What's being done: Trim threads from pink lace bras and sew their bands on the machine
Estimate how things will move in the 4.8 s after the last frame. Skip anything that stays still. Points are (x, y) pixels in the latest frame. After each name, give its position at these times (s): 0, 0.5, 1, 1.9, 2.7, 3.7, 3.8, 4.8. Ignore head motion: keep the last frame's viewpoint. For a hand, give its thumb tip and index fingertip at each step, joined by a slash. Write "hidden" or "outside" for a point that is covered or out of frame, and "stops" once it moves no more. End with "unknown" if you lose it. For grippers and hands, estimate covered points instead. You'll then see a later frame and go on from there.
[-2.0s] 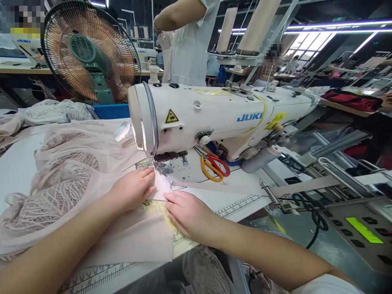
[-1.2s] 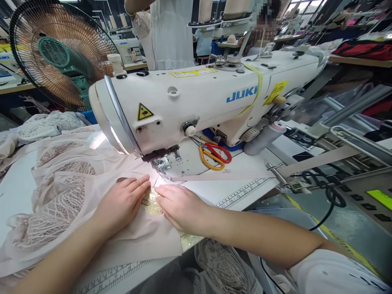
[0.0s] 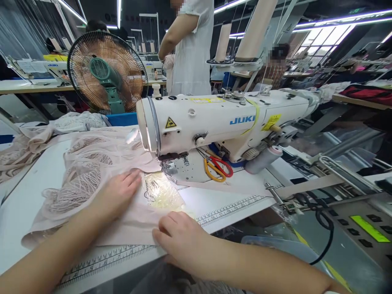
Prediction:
pink lace bra: (95, 192) (73, 238) (101, 203) (97, 196) (97, 196) (101, 191) (100, 188) (92, 183)
right hand: (162, 261)/(159, 238) (187, 228)/(185, 235) (176, 182)/(169, 185) (153, 212)/(152, 191) (170, 223)/(165, 199) (166, 213)/(163, 189) (166, 212)/(164, 189) outside

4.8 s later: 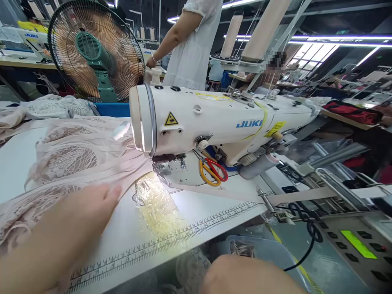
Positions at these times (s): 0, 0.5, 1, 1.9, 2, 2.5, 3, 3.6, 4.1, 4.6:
pink lace bra: (67, 184) (76, 175) (80, 146) stops
pink lace bra: (190, 274) (184, 285) outside (71, 227) (70, 216) (62, 221) (63, 218) (65, 207) (70, 200) (68, 197)
left hand: (113, 199)/(125, 190) (66, 220)/(71, 202) outside unknown
right hand: outside (192, 253)/(190, 249) (227, 284)/(236, 293) (150, 195)/(146, 195) (148, 186)/(143, 188) (155, 212)/(152, 205) (162, 244)/(152, 230) (150, 233)/(144, 220) (140, 232)/(141, 220) (172, 209)/(167, 208)

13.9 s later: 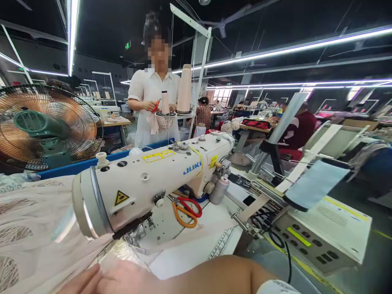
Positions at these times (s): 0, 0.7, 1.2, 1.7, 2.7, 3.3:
pink lace bra: hidden (17, 275) outside outside outside outside

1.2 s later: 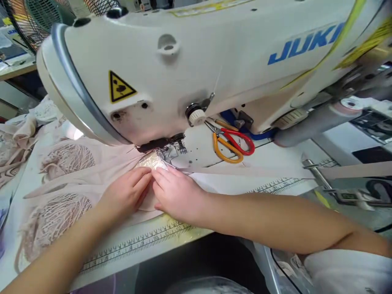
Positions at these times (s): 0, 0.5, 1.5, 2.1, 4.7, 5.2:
pink lace bra: (83, 196) (55, 192) (52, 198) (57, 192) hidden hidden
left hand: (146, 184)/(154, 175) (147, 167)/(152, 161) (153, 171)/(155, 159) (151, 173)/(155, 170) unknown
right hand: (152, 200)/(151, 177) (162, 203)/(168, 203) (165, 202)/(172, 200) (164, 199)/(172, 193) (160, 200)/(155, 186) (159, 200)/(156, 191)

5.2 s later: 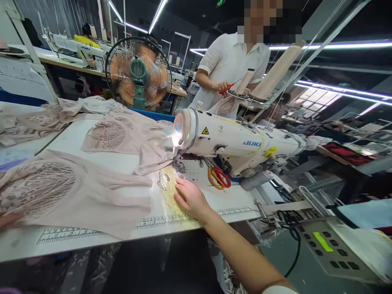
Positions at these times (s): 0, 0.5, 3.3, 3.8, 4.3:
pink lace bra: hidden (58, 191) (128, 144) stops
right hand: (176, 194)/(173, 188) (181, 193)/(177, 197) (208, 207)/(205, 209) (219, 210)/(197, 219) (234, 223)/(218, 224)

